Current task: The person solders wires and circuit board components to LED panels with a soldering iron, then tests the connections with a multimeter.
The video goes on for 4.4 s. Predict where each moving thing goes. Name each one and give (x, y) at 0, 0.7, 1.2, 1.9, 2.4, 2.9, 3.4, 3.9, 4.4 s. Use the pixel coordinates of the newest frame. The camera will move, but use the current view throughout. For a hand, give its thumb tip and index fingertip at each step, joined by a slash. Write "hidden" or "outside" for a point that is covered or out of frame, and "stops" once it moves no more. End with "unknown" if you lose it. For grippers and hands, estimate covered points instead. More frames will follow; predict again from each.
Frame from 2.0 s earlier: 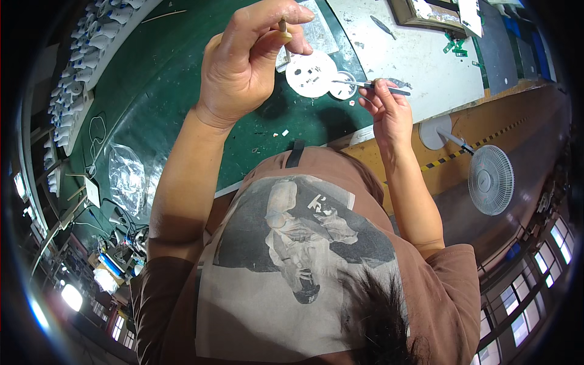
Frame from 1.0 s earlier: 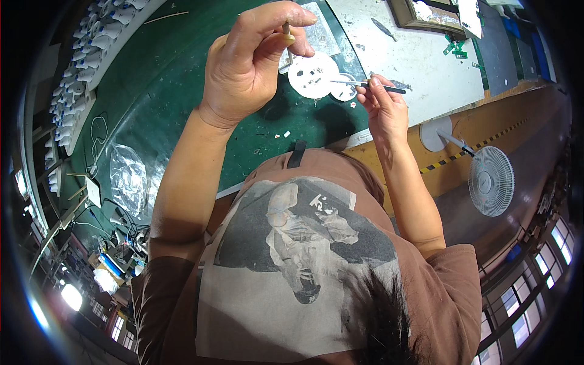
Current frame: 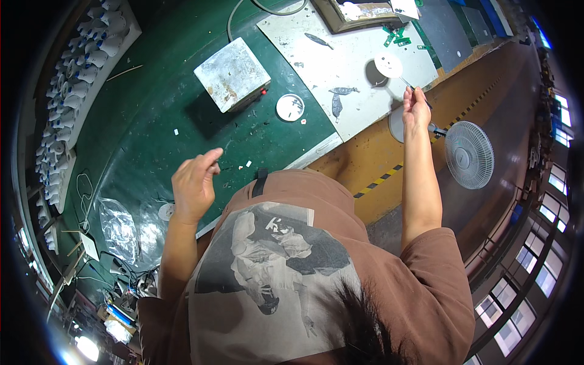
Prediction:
black-handled metal tweezers: (413, 91) (402, 79) (403, 81) (349, 137) (330, 158) (319, 160) (319, 160) (307, 160) (288, 175)
thin wooden stick: (203, 170) (208, 177) (209, 176) (218, 177) (220, 181) (220, 181) (219, 179) (201, 169) (200, 168)
left hand: (213, 164)/(218, 150) (221, 173)/(227, 160) (224, 173)/(229, 159) (231, 176)/(237, 163) (235, 181)/(239, 169) (233, 183)/(238, 171) (232, 181)/(237, 169) (228, 173)/(231, 161) (259, 170)/(259, 164)
right hand: (417, 88)/(415, 87) (409, 80)/(406, 80) (411, 84)/(408, 85) (372, 138)/(357, 133) (334, 164)/(331, 155) (323, 166)/(321, 158) (323, 164)/(319, 156) (311, 166)/(308, 158) (296, 178)/(287, 175)

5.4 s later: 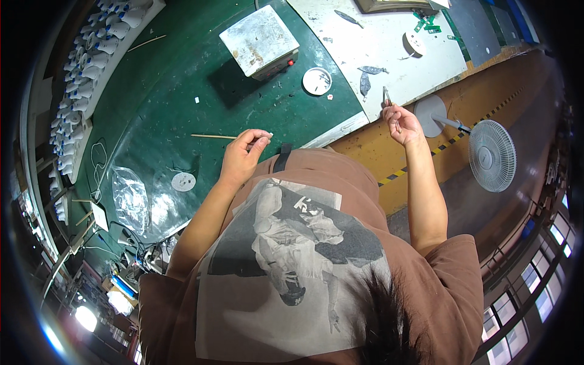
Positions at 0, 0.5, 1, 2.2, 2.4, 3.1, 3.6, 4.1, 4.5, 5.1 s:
black-handled metal tweezers: (391, 107) (393, 107) (400, 97) (321, 133) (319, 139) (326, 126) (303, 115) (322, 100) hidden hidden
left hand: (264, 139)/(267, 137) (264, 141)/(266, 138) (264, 143)/(265, 140) (290, 123)/(294, 120) (296, 124)/(298, 121) (269, 122)/(277, 125) (241, 157)/(256, 149) (198, 240)/(205, 229) (196, 283)/(195, 273) (188, 299)/(185, 292)
right hand: (393, 104)/(386, 102) (396, 106)/(388, 103) (403, 103)/(404, 95) (336, 140)/(325, 141) (331, 143)/(322, 145) (331, 132)/(328, 123) (312, 119)/(306, 112) (324, 100)/(316, 93) (201, 207)/(194, 211) (177, 294)/(174, 297)

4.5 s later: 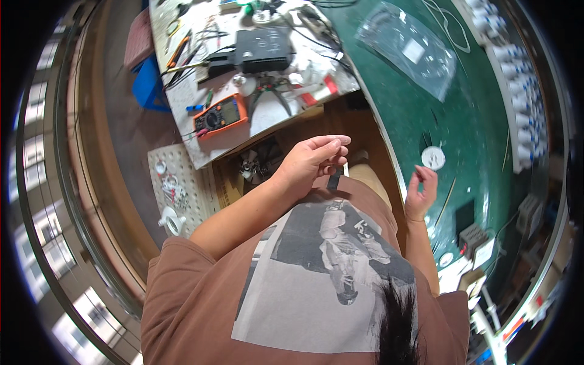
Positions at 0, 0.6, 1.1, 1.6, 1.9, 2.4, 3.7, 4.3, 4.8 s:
left hand: (337, 142)/(346, 140) (258, 81)/(270, 76) (253, 69)/(265, 65) (249, 70)/(260, 67) (240, 73)/(251, 70) (235, 75)/(247, 72) (224, 54)/(236, 52) outside outside
right hand: (416, 176)/(417, 169) (284, 66)/(278, 59) (261, 58)/(258, 53) (258, 61)/(256, 57) (258, 53)/(256, 50) (265, 51)/(260, 46) (265, 42)/(264, 39) (237, 13)/(238, 11) (221, 42)/(227, 34)

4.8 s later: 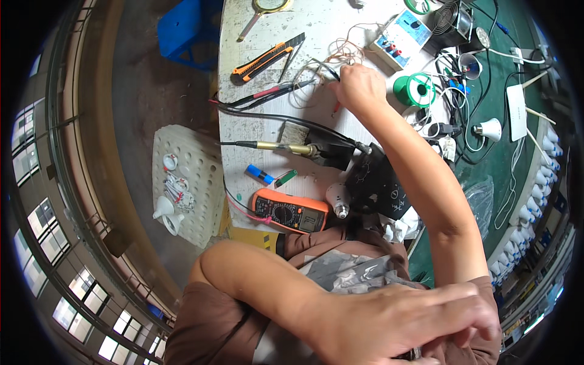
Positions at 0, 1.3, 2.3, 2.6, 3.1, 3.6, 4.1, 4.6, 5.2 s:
red-tipped test probe: (340, 95) (344, 119) (343, 112) (343, 113) (339, 117) (335, 121) (370, 173) (370, 215) (366, 192)
black test probe with blue wrap: (334, 75) (331, 119) (332, 117) (333, 117) (329, 123) (326, 129) (370, 187) (455, 189) (424, 210)
left hand: (432, 360)/(489, 334) (344, 109)/(353, 111) (347, 109)/(358, 110) (348, 110)/(358, 111) (344, 114)/(354, 113) (345, 123)/(353, 120) (387, 187)/(374, 174) (376, 200)/(372, 200) (365, 194)/(366, 185)
right hand: (332, 84)/(344, 75) (413, 24)/(413, 24) (416, 28)/(409, 20) (413, 26)/(408, 20) (411, 23)/(410, 20) (409, 42)/(407, 31) (381, 194)/(386, 180) (433, 199)/(429, 194) (409, 199)/(411, 195)

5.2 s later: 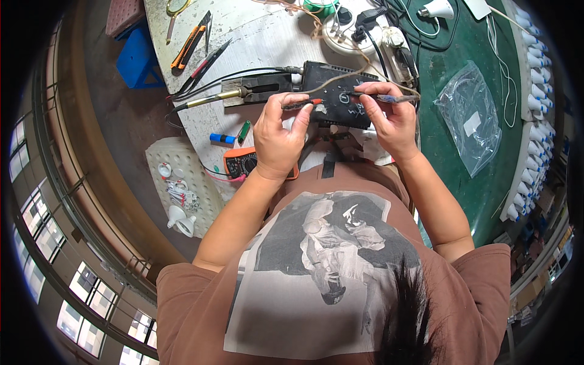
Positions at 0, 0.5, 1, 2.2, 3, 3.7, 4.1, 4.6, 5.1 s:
black test probe with blue wrap: (379, 97) (367, 97) stops
right hand: (362, 96)/(362, 91) (346, 97)/(348, 91) stops

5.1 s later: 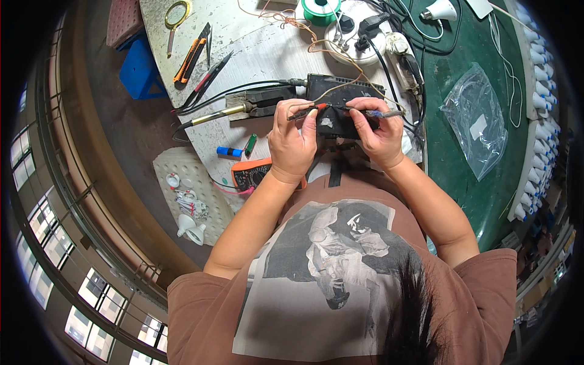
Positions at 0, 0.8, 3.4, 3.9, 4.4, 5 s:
black test probe with blue wrap: (370, 112) (371, 112) (368, 125) (367, 125) stops
right hand: (352, 111)/(355, 106) (352, 110)/(354, 106) (353, 120)/(357, 117) stops

